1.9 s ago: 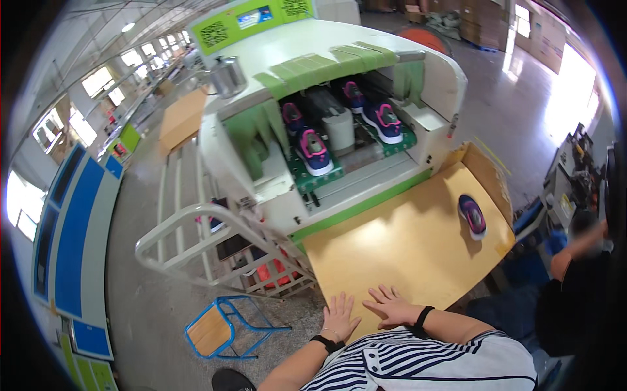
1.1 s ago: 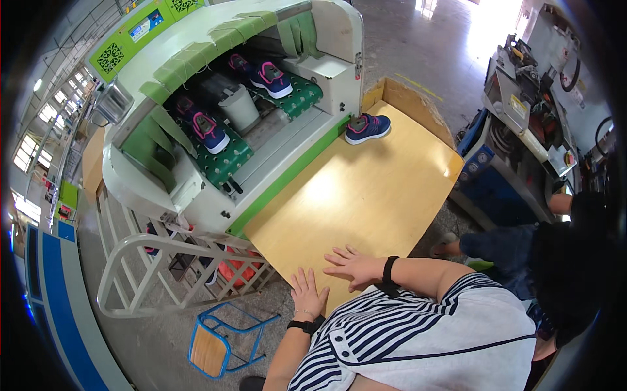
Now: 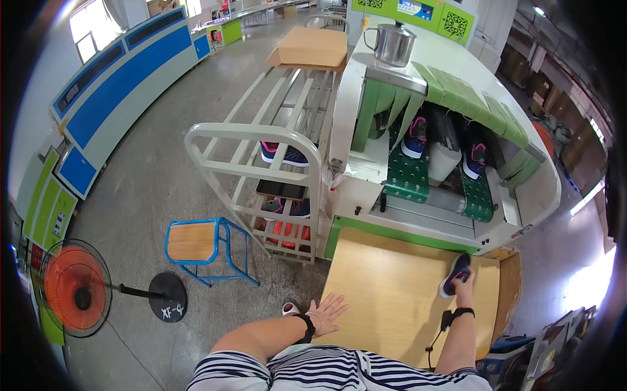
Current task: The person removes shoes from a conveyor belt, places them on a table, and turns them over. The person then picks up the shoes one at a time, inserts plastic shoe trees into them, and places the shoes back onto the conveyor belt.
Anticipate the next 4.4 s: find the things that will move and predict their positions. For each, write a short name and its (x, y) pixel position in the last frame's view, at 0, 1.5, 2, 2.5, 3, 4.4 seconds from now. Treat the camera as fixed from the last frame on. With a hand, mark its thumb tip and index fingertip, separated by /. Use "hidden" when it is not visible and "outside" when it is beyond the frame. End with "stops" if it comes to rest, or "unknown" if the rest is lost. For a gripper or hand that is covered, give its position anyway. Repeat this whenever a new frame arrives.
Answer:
navy sneaker with pink trim: (456, 275) (389, 318) (393, 313) (407, 335) (405, 339) (482, 185)
navy sneaker with pink trim: hidden (472, 368) (472, 368) (393, 263) (383, 289) (424, 167)
left hand: (338, 329)/(346, 307) (336, 323)/(347, 299) (310, 315)/(338, 303) (380, 251)/(388, 243) (370, 285)/(395, 274) (337, 292)/(358, 263)
right hand: (453, 282)/(466, 267) (380, 327)/(395, 318) (381, 325)/(396, 318) (384, 333)/(403, 340) (382, 333)/(410, 342) (475, 203)/(499, 187)

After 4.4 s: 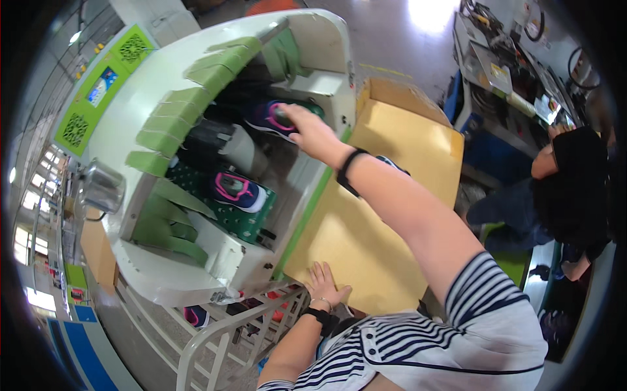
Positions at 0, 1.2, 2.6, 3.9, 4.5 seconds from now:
navy sneaker with pink trim: (274, 118) hidden (234, 109) hidden hidden
navy sneaker with pink trim: (392, 165) (377, 240) (361, 267) (359, 266) (352, 271)
left hand: (348, 288)/(323, 262) (323, 262)/(312, 236) (344, 288)/(325, 255) (352, 280)/(336, 254) (345, 274)/(327, 255)
right hand: (291, 136)/(282, 103) (365, 253)/(373, 226) (361, 280)/(372, 255) (375, 274)/(386, 247) (365, 278)/(373, 256)

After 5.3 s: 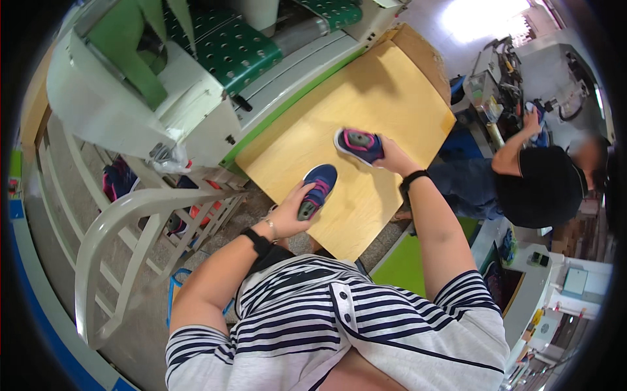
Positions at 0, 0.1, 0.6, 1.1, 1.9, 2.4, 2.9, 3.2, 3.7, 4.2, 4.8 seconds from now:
navy sneaker with pink trim: (316, 191) (314, 193) (319, 71) outside stops
navy sneaker with pink trim: (359, 146) (376, 156) (348, 159) (380, 85) outside stops
navy sneaker with pink trim: hidden hidden hidden (514, 126) (366, 103) (359, 137) (319, 173) (307, 183) (301, 187) (301, 188) (285, 176)
left hand: (312, 222)/(313, 183) (304, 224)/(308, 186) (319, 115)/(276, 74) (294, 94)/(249, 65) (303, 211)/(285, 173) unknown
right hand: (372, 160)/(374, 137) (391, 163)/(395, 142) (350, 184)/(365, 155) (373, 113)/(399, 90) (335, 117)/(350, 97) (339, 126)/(370, 133) (321, 196)/(323, 170) (320, 204)/(318, 179) (317, 215)/(316, 189) (318, 218)/(316, 191) (295, 189)/(297, 174)

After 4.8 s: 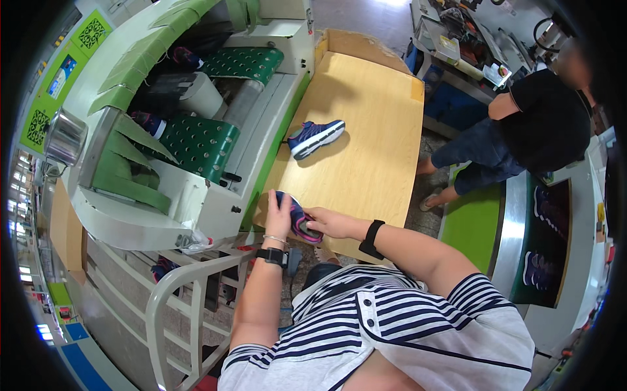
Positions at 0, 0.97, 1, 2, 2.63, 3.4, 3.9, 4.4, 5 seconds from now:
navy sneaker with pink trim: (297, 217) (289, 211) (291, 210) (181, 134) (181, 134) (181, 134) (181, 134) (181, 134) hidden
navy sneaker with pink trim: (316, 139) (343, 170) (346, 171) (329, 138) (227, 56) (227, 56) (227, 56) (227, 56) hidden
navy sneaker with pink trim: hidden hidden hidden (439, 53) (439, 53) (324, 162) (332, 195) (328, 194) hidden
left hand: (291, 196)/(276, 190) (328, 230)/(298, 203) (325, 230)/(294, 203) (291, 154)/(247, 141) (328, 225)/(298, 195) (330, 221)/(302, 193) (326, 216)/(302, 191) (348, 226)/(307, 213) (323, 211)/(302, 185)
right hand: (312, 224)/(309, 210) (372, 158)/(363, 139) (371, 155)/(368, 135) (335, 154)/(348, 119) (286, 89)/(291, 63) (348, 172)/(340, 149) (355, 211)/(352, 182) (403, 238)/(404, 219) (422, 305)/(419, 306)

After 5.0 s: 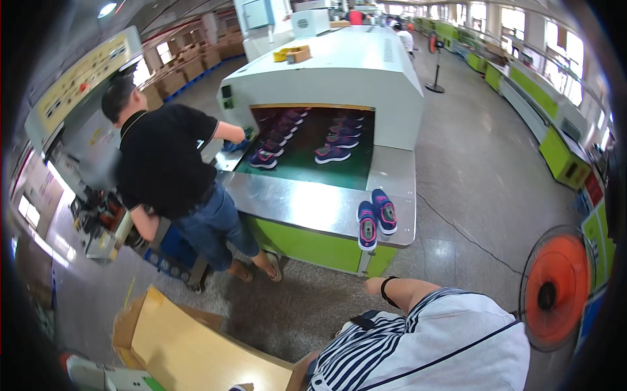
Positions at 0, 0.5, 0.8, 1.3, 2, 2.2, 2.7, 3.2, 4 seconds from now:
left hand: outside (241, 372)/(216, 378) (239, 369)/(215, 374) (244, 372)/(222, 377) (245, 365)/(224, 368) (245, 361)/(225, 365) (243, 356)/(225, 359) (242, 352)/(226, 356) outside
right hand: (365, 294)/(369, 294) (384, 304)/(386, 302) (384, 305)/(386, 303) (379, 307)/(379, 305) (379, 308)/(381, 306) (380, 307)/(381, 305) (379, 307)/(381, 306) (379, 307)/(382, 305) (384, 296)/(383, 295)

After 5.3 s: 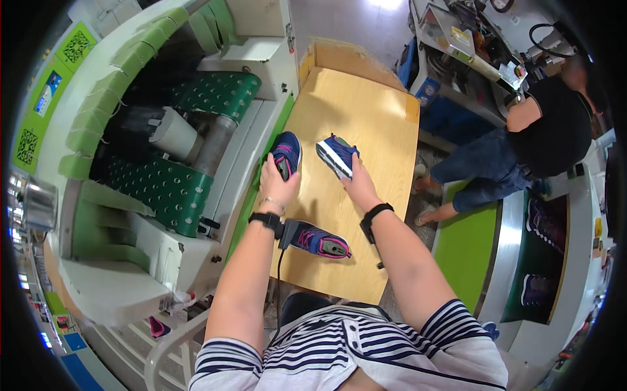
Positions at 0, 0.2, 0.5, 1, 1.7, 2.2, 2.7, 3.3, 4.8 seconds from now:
navy sneaker with pink trim: (286, 156) (284, 157) (278, 160) (289, 262) (338, 279) stops
navy sneaker with pink trim: (338, 157) (353, 184) (360, 192) (337, 242) (410, 257) (376, 225) (374, 224) (401, 275) (384, 224)
navy sneaker with pink trim: hidden hidden hidden (435, 115) (435, 115) (314, 121) (331, 146) (276, 268) (297, 272)
navy sneaker with pink trim: hidden hidden hidden hidden hidden (486, 46) hidden hidden (332, 126)
left hand: (296, 176)/(268, 153) (295, 170)/(269, 151) (290, 170)/(268, 155) (311, 269)/(275, 270) (305, 254)/(288, 240) (323, 135)/(291, 123) (330, 167)/(319, 141) (278, 256)/(249, 256) (345, 179)/(337, 149)
right hand: (344, 181)/(357, 154) (392, 194)/(388, 168) (361, 212)/(381, 190) (324, 231)/(319, 207) (375, 253)/(378, 225) (376, 262)/(380, 233) (376, 263)/(380, 234) (374, 252)/(378, 223) (378, 263)/(387, 235)

